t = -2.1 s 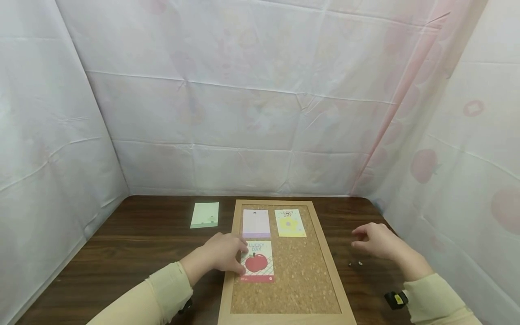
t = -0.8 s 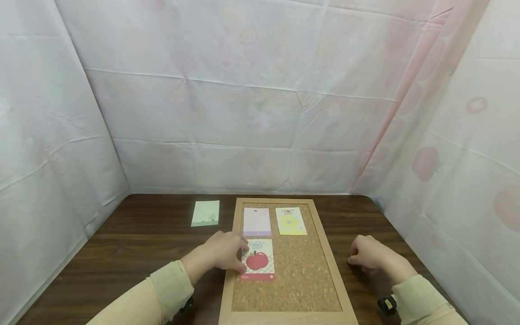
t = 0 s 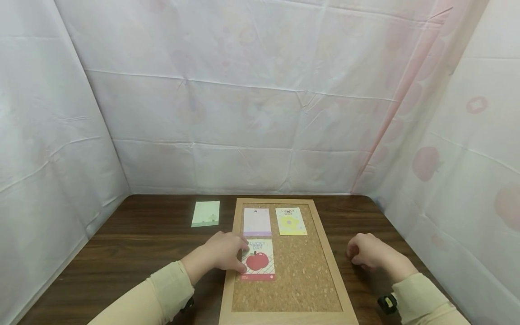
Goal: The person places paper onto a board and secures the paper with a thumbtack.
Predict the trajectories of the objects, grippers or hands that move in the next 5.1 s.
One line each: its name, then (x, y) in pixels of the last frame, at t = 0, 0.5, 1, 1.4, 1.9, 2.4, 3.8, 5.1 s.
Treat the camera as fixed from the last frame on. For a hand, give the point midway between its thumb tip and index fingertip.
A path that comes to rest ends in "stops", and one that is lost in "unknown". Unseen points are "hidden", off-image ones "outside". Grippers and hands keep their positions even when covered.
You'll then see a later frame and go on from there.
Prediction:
small metal thumbtack: (351, 261) (351, 261) (351, 261) hidden hidden hidden (327, 219) hidden
right hand: (354, 262) (352, 251) (354, 259) (354, 263) (353, 264) (353, 264) (330, 224) unknown

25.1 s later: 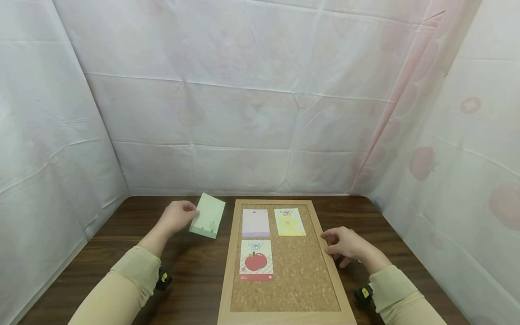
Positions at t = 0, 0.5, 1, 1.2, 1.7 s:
light green note paper: (207, 216) (210, 205) (212, 201) (214, 202) hidden
left hand: (193, 213) (196, 205) (196, 202) (199, 202) unknown

